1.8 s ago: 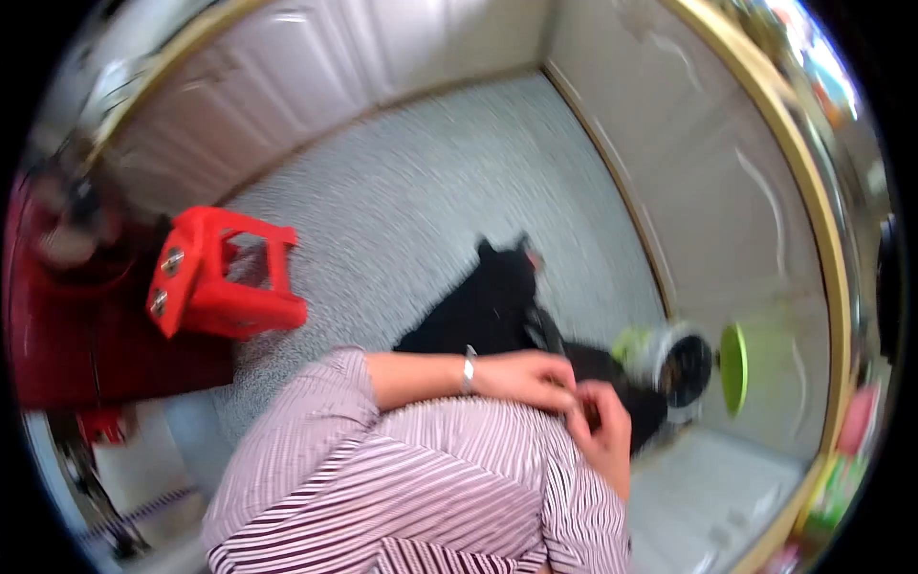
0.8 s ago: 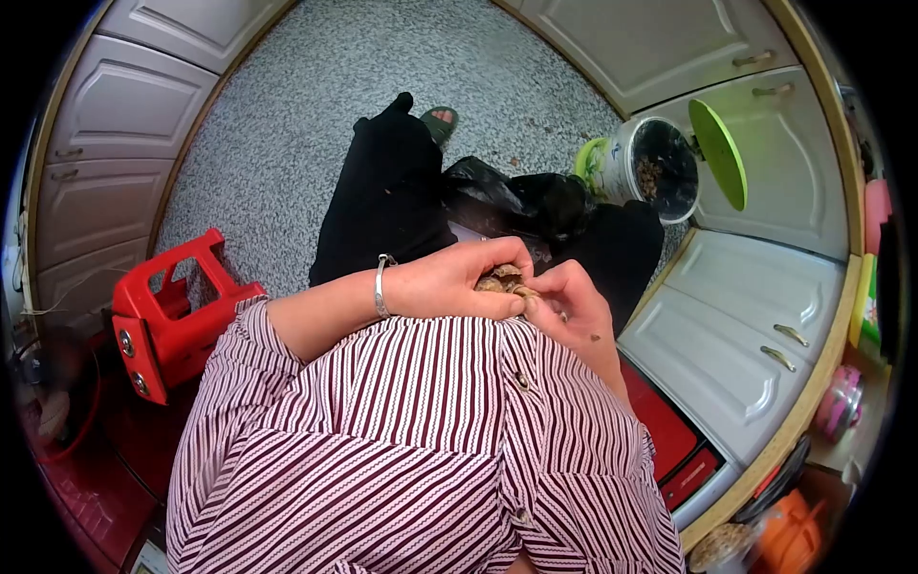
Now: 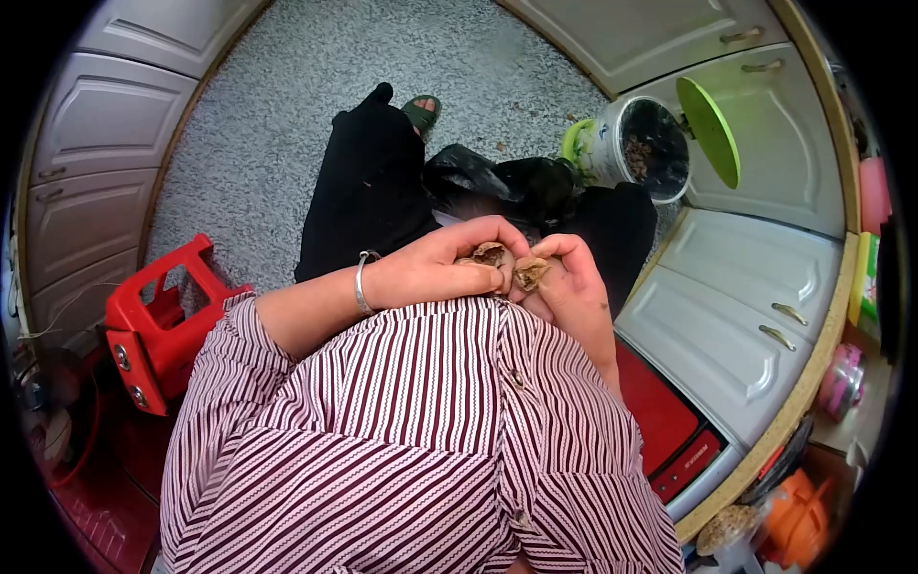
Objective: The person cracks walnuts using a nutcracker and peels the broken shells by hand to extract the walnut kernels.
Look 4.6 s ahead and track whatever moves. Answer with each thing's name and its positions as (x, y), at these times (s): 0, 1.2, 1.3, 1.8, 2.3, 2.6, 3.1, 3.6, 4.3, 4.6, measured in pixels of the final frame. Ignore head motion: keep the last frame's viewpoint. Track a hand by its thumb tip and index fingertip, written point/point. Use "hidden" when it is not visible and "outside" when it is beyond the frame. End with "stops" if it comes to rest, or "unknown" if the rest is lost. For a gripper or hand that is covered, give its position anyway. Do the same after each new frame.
handful of brown walnuts: (505, 265) (510, 265) (514, 269) (508, 257) (514, 246) (515, 248) (518, 251) (513, 242) (509, 237) (499, 238)
left hand: (505, 280)/(526, 262) (516, 290)/(541, 258) (517, 285)/(545, 254) (521, 277)/(539, 242) (519, 246)/(534, 232) (508, 240)/(527, 236) (510, 246)/(529, 240) (509, 230)/(528, 229) (522, 246)/(530, 235) (513, 224)/(530, 223)
right hand: (544, 265)/(537, 251) (531, 281)/(539, 249) (531, 281)/(540, 249) (535, 266)/(541, 247) (556, 259)/(539, 248) (560, 256)/(539, 248) (564, 252)/(546, 240) (570, 249)/(553, 248) (561, 239)/(541, 239) (572, 253)/(556, 248)

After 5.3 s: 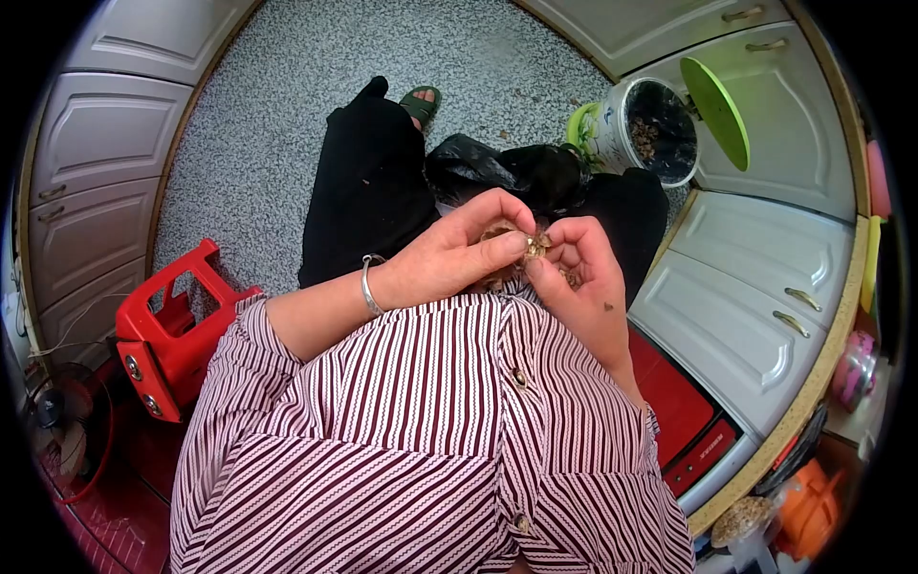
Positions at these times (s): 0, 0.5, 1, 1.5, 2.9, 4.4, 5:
handful of brown walnuts: (516, 247) (513, 274) (509, 255) (513, 258) (506, 257) (503, 250) (499, 250)
left hand: (525, 244)/(534, 226) (513, 256)/(523, 258) (527, 283)/(527, 246) (521, 267)/(526, 253) (513, 250)/(526, 249) (518, 253)/(518, 249) (518, 265)/(518, 257)
right hand: (533, 263)/(544, 240) (532, 282)/(536, 257) (545, 261)/(546, 244) (541, 277)/(548, 252) (531, 273)/(533, 250) (539, 256)/(524, 256) (545, 250)/(528, 251)

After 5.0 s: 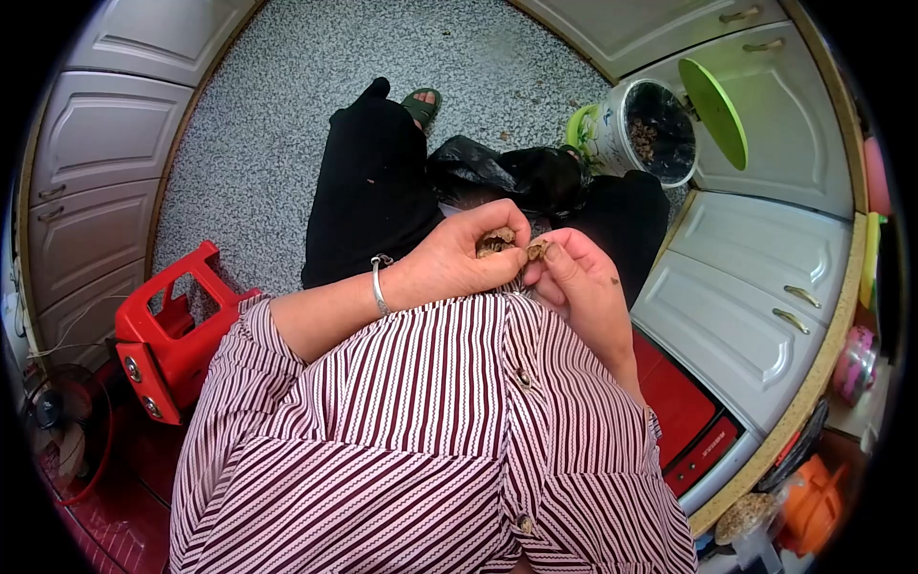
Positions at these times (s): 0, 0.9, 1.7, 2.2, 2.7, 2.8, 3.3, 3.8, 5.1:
handful of brown walnuts: (505, 245) (510, 246) (517, 255) (537, 235) (713, 151) (709, 145) (710, 147) (700, 135) (681, 213)
red-handled metal nutcracker: (789, 445) (789, 445) (789, 445) (789, 445) (789, 445) (789, 445) (789, 445) (789, 445) (684, 276)
left hand: (524, 261)/(524, 252) (528, 253)/(525, 253) (524, 258)/(530, 261) (553, 228)/(550, 242) (738, 130)/(731, 155) (729, 120)/(730, 147) (733, 131)/(734, 158) (727, 122)/(712, 126) (696, 207)/(697, 189)
right hand: (551, 246)/(534, 247) (536, 264)/(534, 238) (547, 267)/(541, 245) (564, 243)/(555, 227) (741, 161)/(734, 150) (748, 153)/(742, 146) (724, 157)/(728, 144) (794, 275)/(813, 260) (680, 305)/(672, 303)

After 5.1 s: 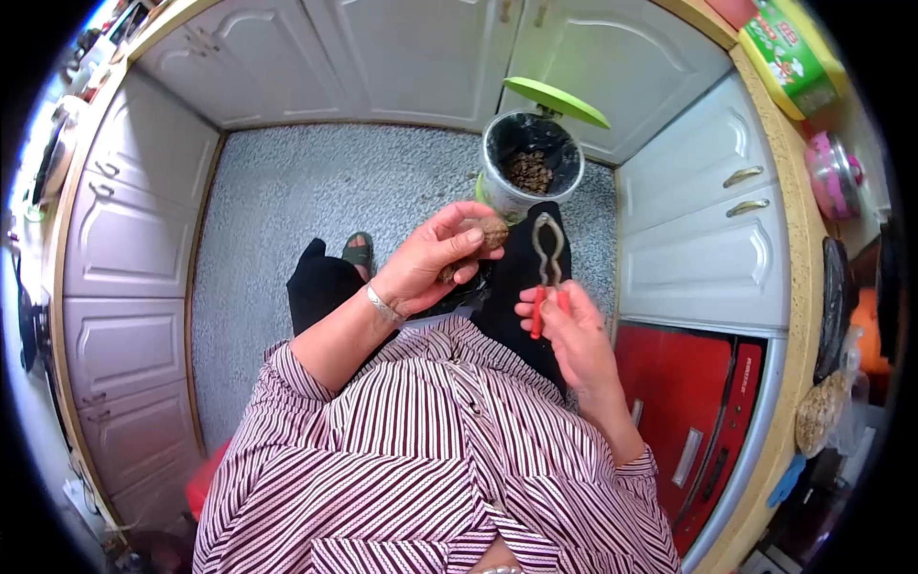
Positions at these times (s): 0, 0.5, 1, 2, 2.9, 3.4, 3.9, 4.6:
handful of brown walnuts: (480, 241) (418, 278) (402, 283) (402, 294) (389, 304) (391, 304) (396, 301) (412, 300)
red-handled metal nutcracker: (549, 273) (461, 301) (450, 299) (456, 306) (451, 318) (453, 323) (446, 318) (463, 311)
left hand: (478, 231)/(492, 211) (423, 276)/(436, 252) (403, 285)/(413, 256) (402, 293)/(423, 265) (400, 322)/(424, 287) (400, 328)/(426, 295) (401, 316)/(424, 283) (405, 308)/(433, 267)
right hand: (545, 300)/(542, 302) (455, 343)/(455, 320) (451, 330)/(452, 323) (443, 338)/(449, 331) (453, 356)/(432, 315) (456, 353)/(438, 337) (444, 343)/(443, 337) (484, 331)/(457, 277)

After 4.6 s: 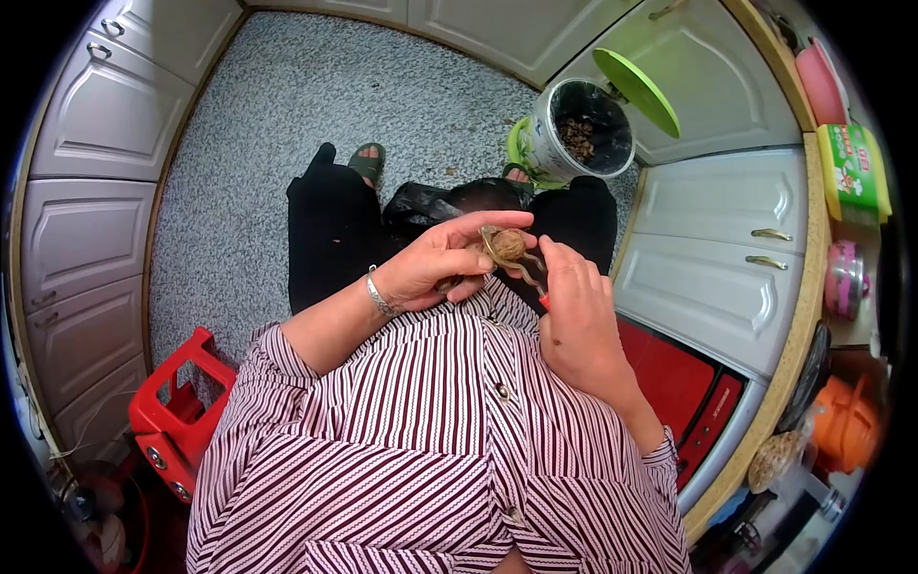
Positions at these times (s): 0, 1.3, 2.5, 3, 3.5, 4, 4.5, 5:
handful of brown walnuts: (495, 251) (468, 252) (473, 243) (467, 249) (472, 256) (472, 262) stops
red-handled metal nutcracker: (529, 274) (514, 238) (506, 267) (506, 273) (506, 274) (514, 287) (509, 290) (506, 286)
left hand: (491, 260)/(526, 218) (459, 205)/(500, 208) (489, 250)/(502, 228) (486, 254)/(500, 234) (479, 246)/(507, 226) (483, 272)/(505, 237) (492, 288)/(502, 253) (484, 279)/(502, 249)
right hand: (558, 306)/(552, 240) (487, 274)/(502, 242) (507, 300)/(499, 250) (502, 304)/(495, 285) (496, 303)/(500, 303) (520, 321)/(502, 278) (517, 323)/(505, 307) (509, 314)/(514, 312)

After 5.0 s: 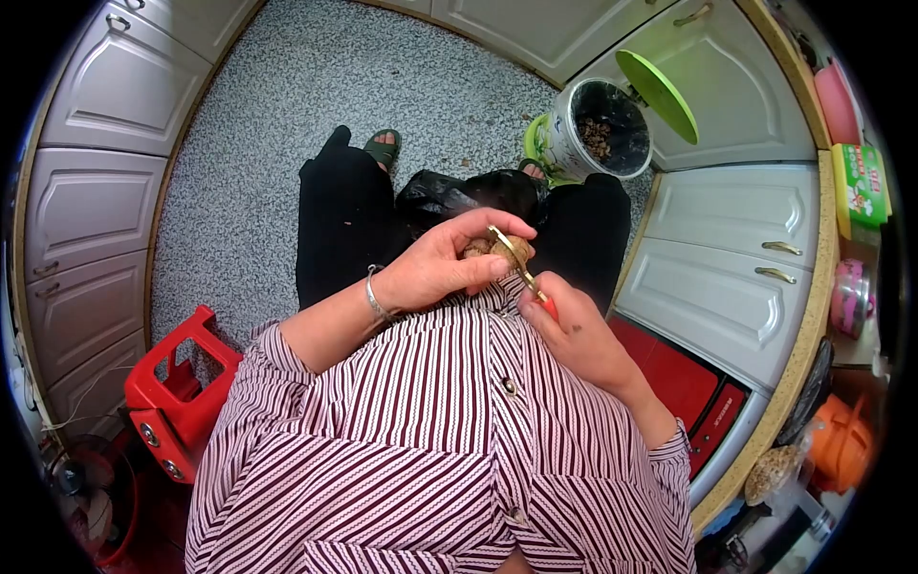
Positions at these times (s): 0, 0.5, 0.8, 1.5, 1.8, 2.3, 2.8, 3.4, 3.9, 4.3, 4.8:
handful of brown walnuts: (495, 253) (470, 255) (476, 228) (501, 230) (499, 217) (498, 237) (498, 242) (504, 246) stops
red-handled metal nutcracker: (525, 276) (538, 256) (534, 236) (564, 228) (545, 246) (533, 267) (533, 270) (538, 265) (545, 278) (536, 280) (532, 274)
left hand: (506, 265)/(523, 237) (471, 237)/(522, 207) (475, 196)/(512, 177) (519, 234)/(535, 208) (516, 223)/(522, 182) (519, 257)/(532, 228) (517, 268)/(534, 235) (513, 249)/(532, 216) (524, 273)/(544, 231) (522, 276)/(538, 238) (513, 278)/(542, 232)
right hand: (527, 305)/(531, 303) (538, 288)/(531, 252) (511, 274)/(512, 248) (548, 251)/(532, 231) (538, 279)/(536, 227) (531, 297)/(516, 259) (520, 298)/(530, 296) (527, 292)/(517, 271) (547, 315)/(528, 265) (543, 320)/(521, 286) (540, 313)/(524, 276)

